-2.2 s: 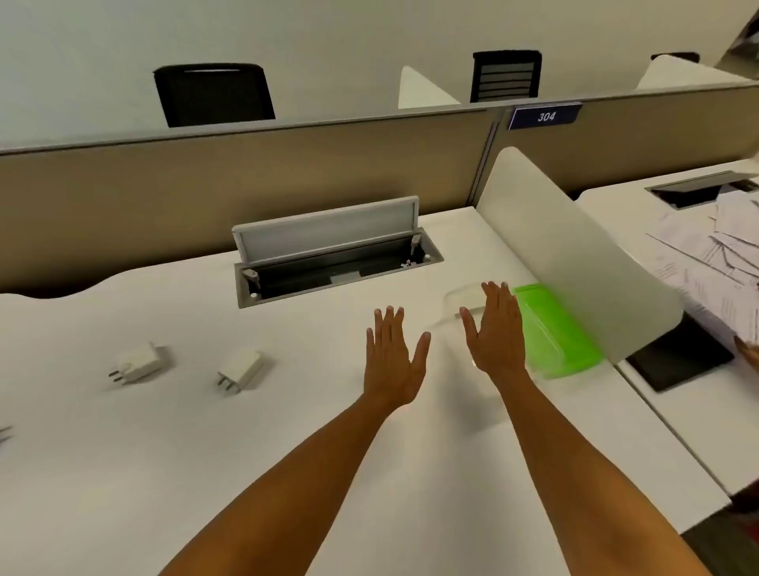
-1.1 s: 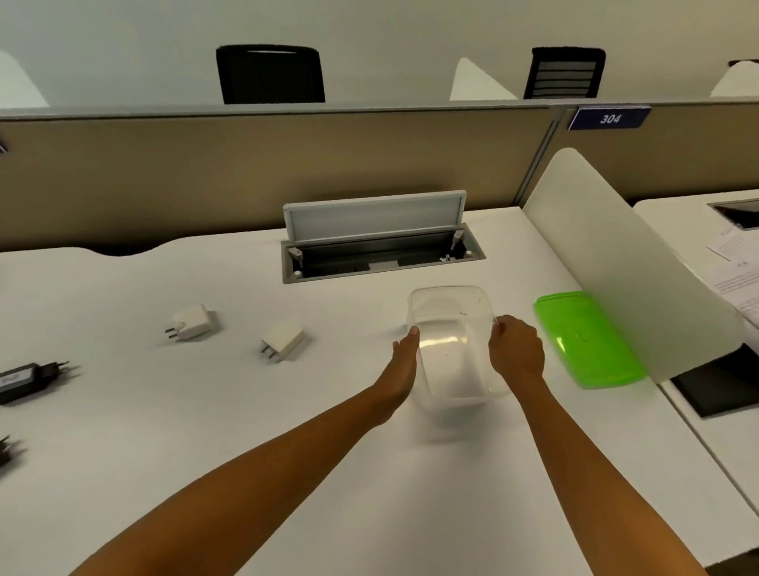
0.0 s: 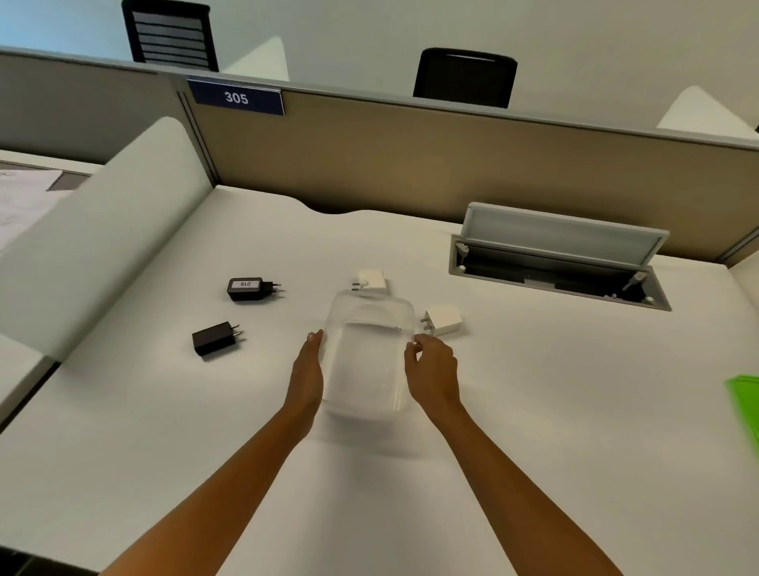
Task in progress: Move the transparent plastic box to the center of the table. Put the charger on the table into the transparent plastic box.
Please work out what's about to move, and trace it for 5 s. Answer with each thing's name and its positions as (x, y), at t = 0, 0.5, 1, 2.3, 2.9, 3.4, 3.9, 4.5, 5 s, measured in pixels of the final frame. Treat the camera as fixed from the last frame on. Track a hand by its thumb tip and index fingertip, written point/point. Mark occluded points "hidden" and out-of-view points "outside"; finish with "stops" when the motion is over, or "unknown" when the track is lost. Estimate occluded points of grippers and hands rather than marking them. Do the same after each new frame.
white charger: (444, 318) (444, 318) (440, 322) (351, 387) stops
white charger: (371, 280) (371, 280) (371, 280) (371, 280) (371, 280) (373, 270) (366, 326) (365, 359) (364, 366)
left hand: (310, 334)/(321, 330) (301, 337)/(310, 330) (300, 389)/(298, 364) (357, 404)/(322, 349) (280, 370)/(264, 345) (288, 369)/(278, 350) (293, 370)/(279, 352) (313, 383)/(284, 351) (298, 373)/(280, 351)
right hand: (414, 342)/(414, 342) (433, 326)/(432, 325) (437, 337)/(443, 311) (358, 380)/(353, 372) (376, 271)/(373, 261) (368, 283)/(376, 262) (355, 342)/(365, 314) (363, 352)/(364, 344) (345, 325)/(350, 325)

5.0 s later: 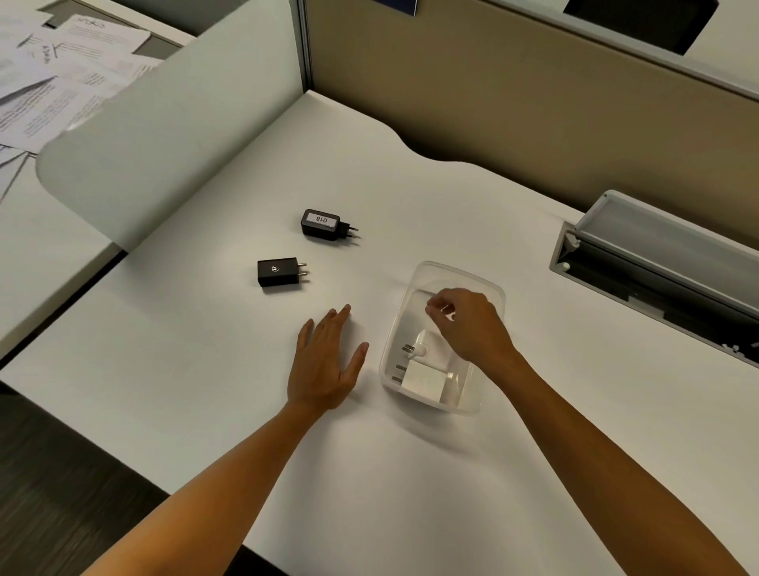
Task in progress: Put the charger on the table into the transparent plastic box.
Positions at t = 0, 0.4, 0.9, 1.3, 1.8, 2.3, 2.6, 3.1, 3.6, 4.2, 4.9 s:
black charger with white label: (324, 224) (324, 224) (316, 231) (360, 240) (453, 303) (440, 323) stops
black rectangular charger: (279, 272) (279, 272) (279, 272) (279, 272) (279, 272) (279, 272) (279, 272) (279, 272) (270, 270) (412, 249) (453, 300)
left hand: (363, 341)/(345, 308) (357, 327)/(327, 294) (358, 328)/(327, 294) (359, 328)/(327, 294) (357, 330)/(327, 296) (357, 329)/(327, 296) (357, 329)/(327, 296) (349, 326)/(328, 296) stops
right hand: (428, 305)/(430, 304) (360, 250)/(360, 242) (316, 247)/(323, 224) (356, 239)/(364, 217) (444, 310)/(461, 292) (451, 336)/(449, 309) (456, 313)/(447, 298) (346, 255)/(340, 249) (269, 288)/(258, 257) (407, 251)/(409, 223) (459, 317)/(459, 297)

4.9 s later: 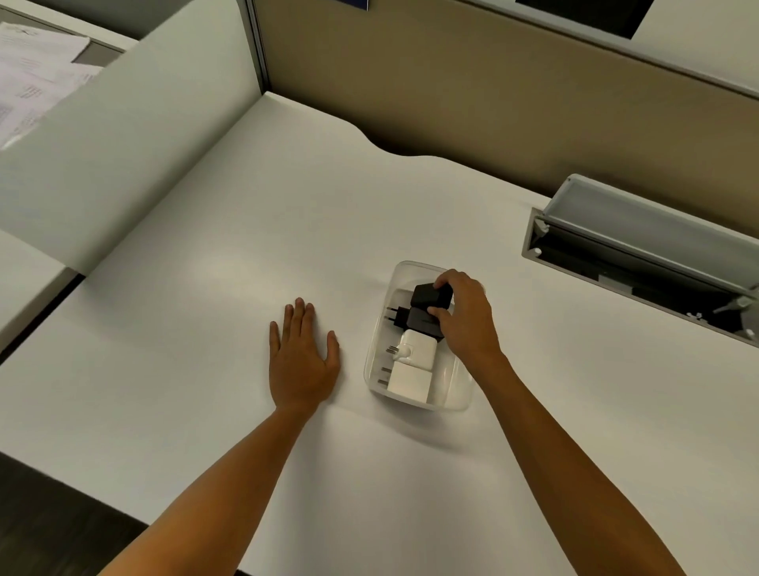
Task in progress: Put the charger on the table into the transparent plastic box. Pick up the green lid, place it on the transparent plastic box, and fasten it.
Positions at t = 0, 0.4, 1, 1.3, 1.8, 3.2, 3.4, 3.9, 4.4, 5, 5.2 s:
green plastic lid: hidden hidden outside outside outside outside (735, 436) (565, 360) (441, 339) (429, 335) (427, 335)
left hand: (328, 336)/(305, 307) (328, 336)/(305, 307) (321, 338)/(310, 314) (327, 322)/(329, 305) (539, 351)/(551, 334) (586, 411)/(600, 396) (578, 414)/(596, 402) (521, 372)/(509, 343) (406, 342)/(385, 310) (388, 294)/(382, 302) (394, 275)/(386, 291)
right hand: (438, 312)/(436, 292) (451, 315)/(442, 304) (507, 338)/(496, 330) (556, 389)/(544, 380) (662, 451)/(652, 438) (742, 470)/(730, 452) (719, 437)/(719, 428) (639, 372)/(649, 351) (478, 349)/(491, 331) (489, 313)/(489, 325) (503, 288)/(496, 310)

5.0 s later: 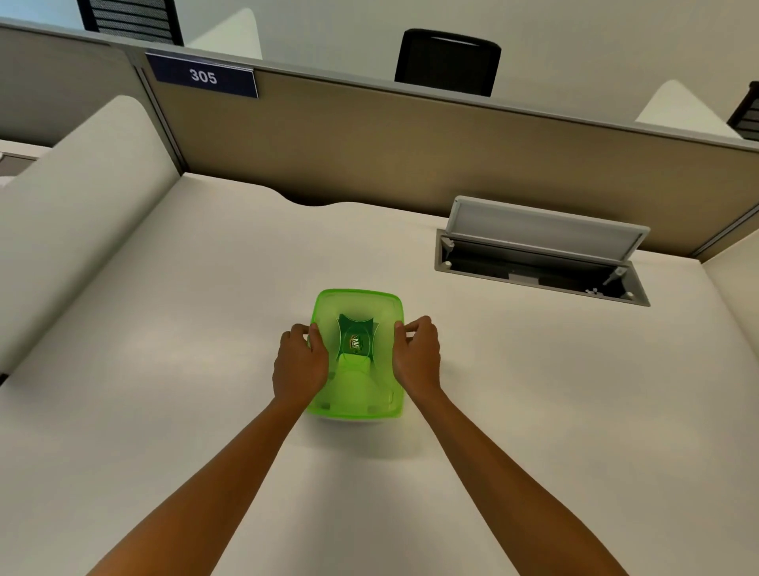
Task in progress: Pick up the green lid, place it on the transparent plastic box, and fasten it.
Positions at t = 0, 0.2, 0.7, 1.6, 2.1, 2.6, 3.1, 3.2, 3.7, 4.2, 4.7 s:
transparent plastic box: (356, 360) (356, 360) (354, 360) (363, 364) (396, 370) (408, 374) (410, 370) stops
green plastic lid: (356, 353) (356, 353) (354, 353) (364, 357) (397, 364) (409, 368) (412, 364) (413, 363) (414, 359) stops
left hand: (312, 324)/(311, 334) (315, 307)/(313, 323) (320, 288)/(314, 315) (314, 298)/(313, 329) (325, 358)/(342, 373) (358, 317)/(347, 350) (355, 314)/(341, 348) (351, 316)/(341, 351) (359, 316)/(344, 352) (392, 338)/(385, 310) (394, 338)/(385, 308)
right hand: (402, 321)/(406, 332) (410, 298)/(411, 318) (400, 281)/(395, 301) (410, 308)/(410, 332) (466, 327)/(453, 347) (480, 328)/(469, 349) (480, 328)/(475, 355) (480, 335)/(470, 356) (478, 352)/(472, 356) (445, 339)/(450, 319) (441, 339)/(452, 314)

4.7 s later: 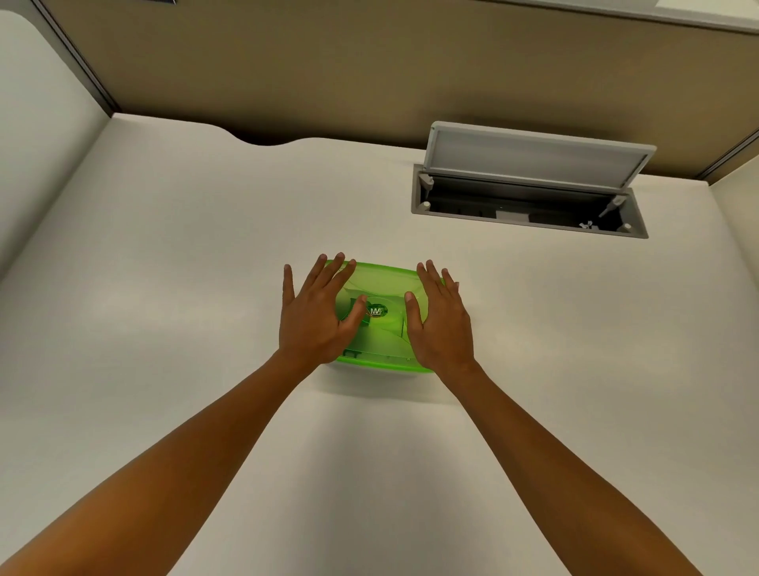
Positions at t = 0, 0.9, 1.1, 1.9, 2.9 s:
transparent plastic box: (378, 323) (377, 323) (378, 322) (408, 263) (416, 227)
green plastic lid: (378, 316) (377, 315) (378, 314) (408, 255) (416, 216)
left hand: (359, 295)/(350, 262) (309, 281)/(317, 311) (310, 281)/(323, 297) (350, 230)/(350, 231) (357, 206)/(343, 195)
right hand: (413, 293)/(425, 264) (455, 296)/(438, 308) (454, 295)/(436, 307) (468, 236)/(463, 230) (477, 201)/(483, 195)

